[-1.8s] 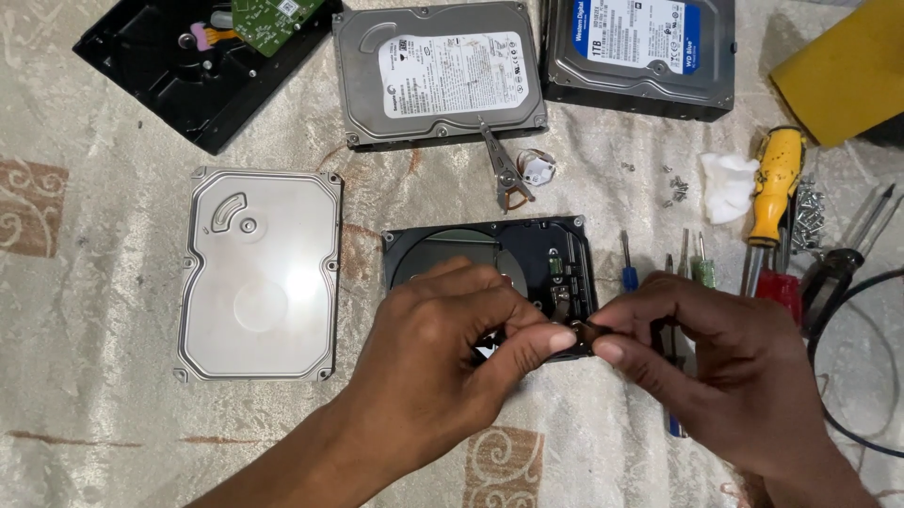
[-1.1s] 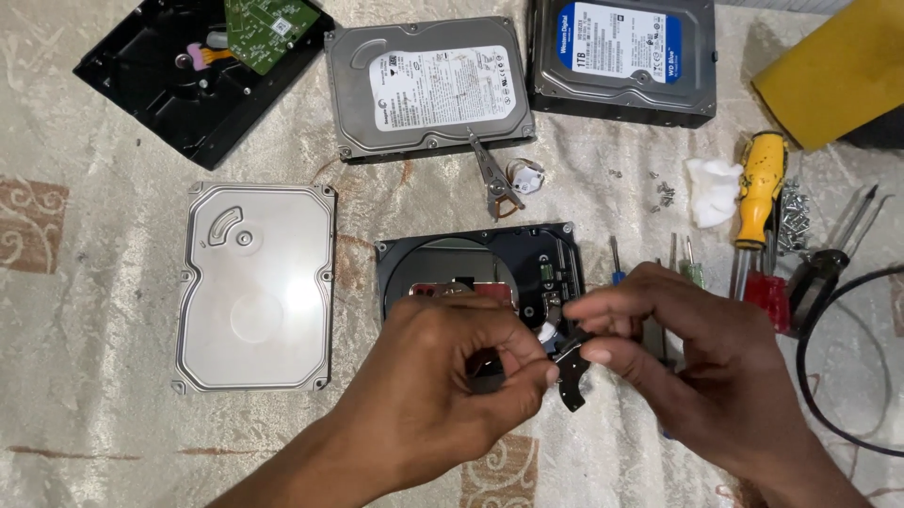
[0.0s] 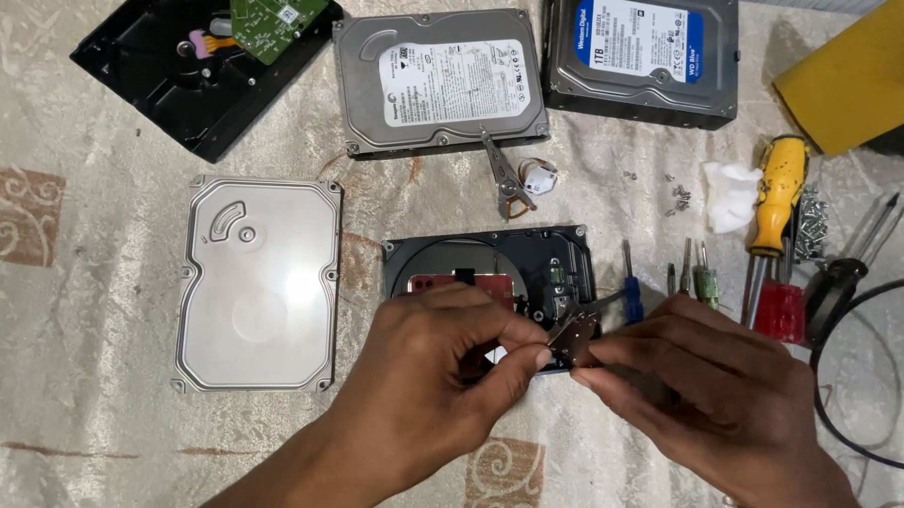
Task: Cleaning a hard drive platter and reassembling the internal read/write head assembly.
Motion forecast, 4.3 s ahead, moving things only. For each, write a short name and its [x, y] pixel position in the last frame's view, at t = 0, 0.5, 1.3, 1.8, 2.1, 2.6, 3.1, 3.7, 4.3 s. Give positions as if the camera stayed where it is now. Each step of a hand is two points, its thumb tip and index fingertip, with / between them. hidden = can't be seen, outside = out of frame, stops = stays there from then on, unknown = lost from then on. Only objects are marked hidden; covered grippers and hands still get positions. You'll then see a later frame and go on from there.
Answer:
metal magnet bracket: [573, 336] [550, 351] [546, 359] [546, 362] [548, 367] [547, 356] [550, 354] [573, 399] [579, 375]
left hand: [546, 349]/[548, 347] [517, 346]/[526, 307] [524, 381]/[533, 320] [517, 375]/[501, 348] [502, 376]/[488, 364] [478, 379]/[481, 363] [485, 380]/[485, 363] [554, 392]/[535, 391] [525, 375]/[547, 310]
right hand: [571, 377]/[588, 354] [568, 387]/[576, 369] [564, 388]/[573, 363] [576, 365]/[573, 335] [580, 354]/[564, 332] [588, 329]/[561, 314] [594, 328]/[569, 308] [650, 472]/[580, 350] [660, 422]/[621, 361]

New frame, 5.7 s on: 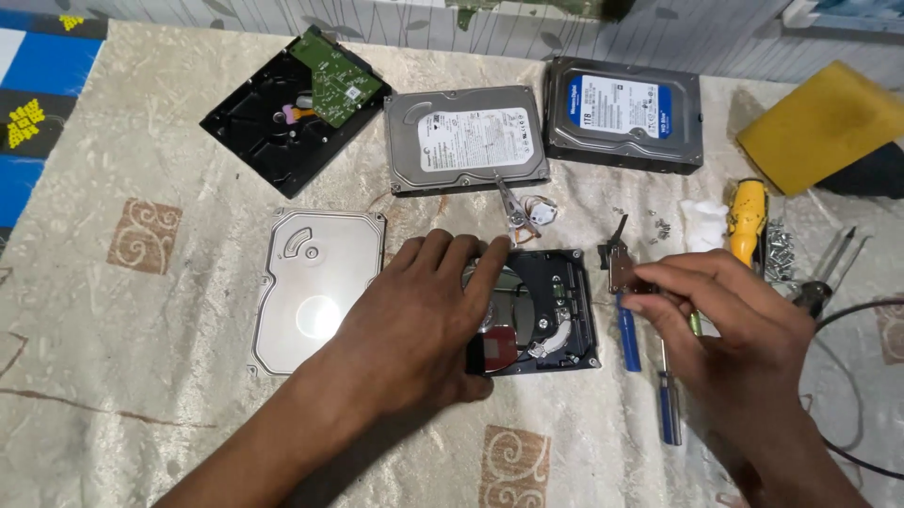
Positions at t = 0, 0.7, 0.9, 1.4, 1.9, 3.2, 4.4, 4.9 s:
metal magnet bracket: [619, 264] [594, 247] [570, 265] [604, 265] [621, 221] [621, 219] [599, 230] [503, 268]
open hard drive with exposed platter: [508, 310] [529, 314] stops
left hand: [485, 399]/[504, 239] [501, 390]/[529, 233] [502, 389]/[526, 232] [372, 253]/[357, 177] [444, 256]/[469, 218] [479, 246]/[527, 205] [499, 268]/[503, 219] [482, 256]/[479, 242]
right hand: [623, 293]/[637, 273] [600, 284]/[613, 246] [581, 304]/[593, 264] [610, 302]/[622, 269] [623, 253]/[641, 226] [627, 243]/[643, 217] [608, 245]/[626, 226] [556, 324]/[579, 281]

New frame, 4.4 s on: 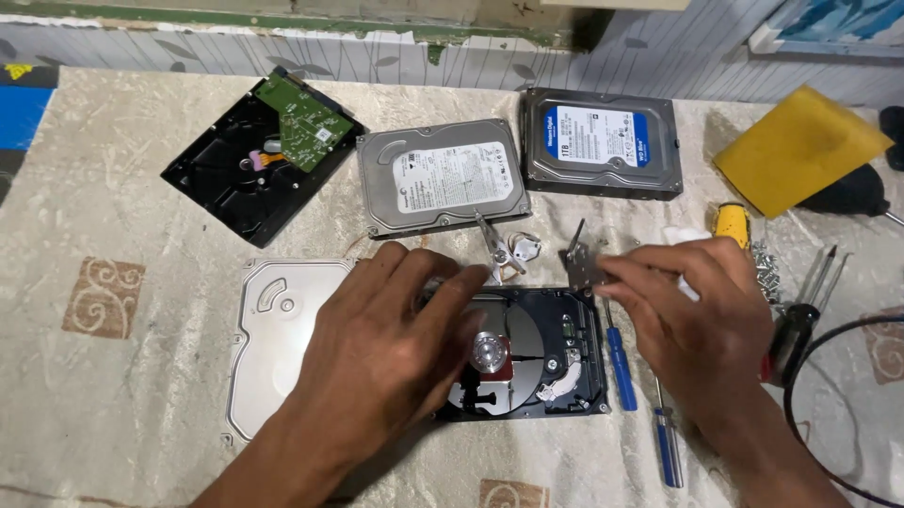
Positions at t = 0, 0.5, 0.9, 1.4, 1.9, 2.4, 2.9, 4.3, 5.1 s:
metal magnet bracket: [582, 265] [486, 324] [235, 283] [175, 307] stops
read/write head arm assembly: [501, 255] [501, 255] [501, 255] [501, 255] [501, 255] [506, 259] [504, 258] [561, 365] [577, 360]
left hand: [481, 319]/[481, 269] [461, 314]/[457, 298] [197, 269]/[200, 272] [153, 296]/[141, 292] [165, 272]/[141, 249] [486, 249]/[486, 245] [490, 241]/[489, 235] [542, 347]/[541, 328] [590, 352]/[570, 336]
right hand: [592, 280]/[609, 261] [543, 370]/[564, 329] [591, 324]/[586, 297] [595, 298]/[590, 284] [598, 292]/[595, 270] [602, 285]/[601, 265] [605, 282]/[607, 263] [624, 353]/[593, 323] [626, 363]/[614, 346]

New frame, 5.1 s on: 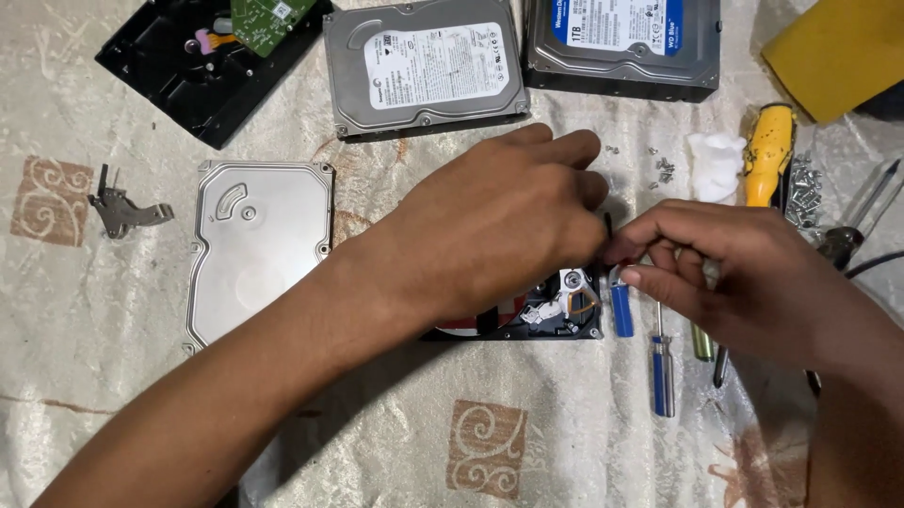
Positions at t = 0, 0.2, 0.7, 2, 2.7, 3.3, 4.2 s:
read/write head arm assembly: [572, 282] [578, 281] [591, 296] [587, 334] [589, 276] [575, 269] [555, 275]
left hand: [585, 269]/[564, 250] [600, 270]/[597, 250] [618, 290]/[617, 258] [605, 312]/[612, 300] [564, 289]/[544, 247] [565, 287]/[551, 298] [514, 300]/[550, 266]
right hand: [628, 286]/[616, 268] [631, 304]/[646, 287] [659, 284]/[659, 255] [632, 262]/[634, 264] [618, 246]/[598, 232] [609, 247]/[591, 205] [566, 249]/[566, 207]

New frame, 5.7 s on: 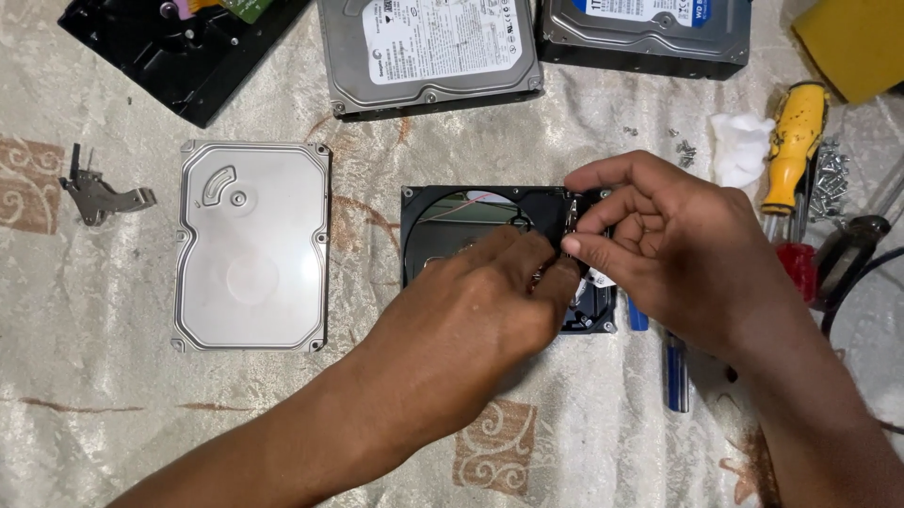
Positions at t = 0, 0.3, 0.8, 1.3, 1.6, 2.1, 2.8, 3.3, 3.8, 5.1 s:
read/write head arm assembly: [571, 264] [570, 266] [568, 286] [578, 313] [569, 319] [570, 313] [556, 309] [552, 299] [554, 288] [558, 280]
left hand: [504, 313]/[558, 273] [504, 317]/[557, 271] [509, 284]/[540, 258] [586, 276]/[573, 276] [575, 262]/[579, 265] [578, 272]/[598, 238] [587, 248]/[567, 251] [578, 258]/[549, 256] [602, 237]/[546, 251] [573, 227]/[562, 230]
right hand: [571, 253]/[568, 198] [570, 258]/[569, 196] [602, 280]/[596, 224] [616, 323]/[627, 276] [611, 322]/[632, 290] [598, 321]/[622, 280] [595, 307]/[606, 273] [576, 316]/[587, 275] [581, 311]/[588, 267] [593, 295]/[577, 275]

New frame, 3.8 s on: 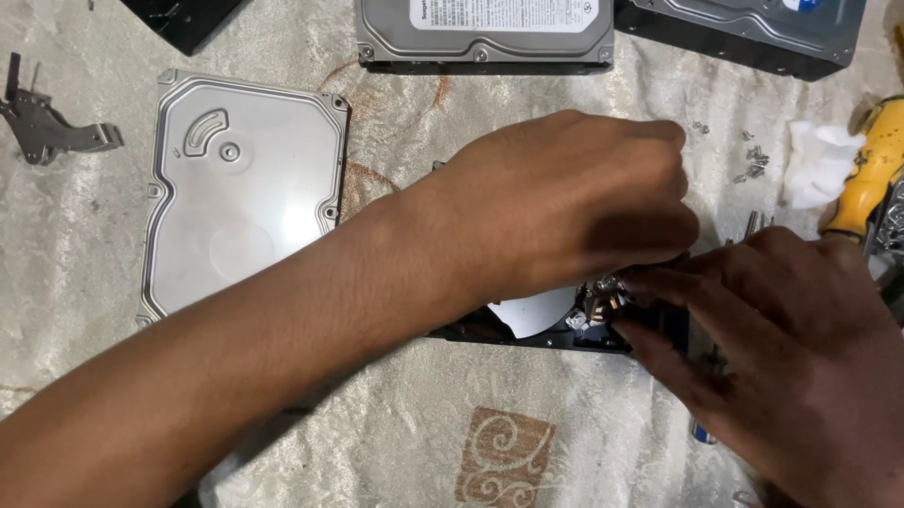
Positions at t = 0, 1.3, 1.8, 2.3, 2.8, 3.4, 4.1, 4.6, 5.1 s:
read/write head arm assembly: [603, 292] [606, 283] [603, 287] [604, 287] [600, 286] [602, 290] [605, 294] [606, 303] [623, 289]
left hand: [678, 242]/[602, 250] [636, 224]/[621, 226] [663, 213]/[656, 214] [651, 211]/[656, 216] [645, 218]/[648, 224] [592, 310]/[625, 272] [593, 333]/[608, 238] [600, 334]/[610, 257] [590, 342]/[604, 264]
right hand: [625, 320]/[643, 272] [642, 304]/[632, 281] [625, 304]/[633, 307] [620, 324]/[628, 301] [614, 317]/[635, 277] [619, 295]/[649, 279] [612, 301]/[659, 297] [617, 305]/[663, 303] [870, 295]/[859, 269]

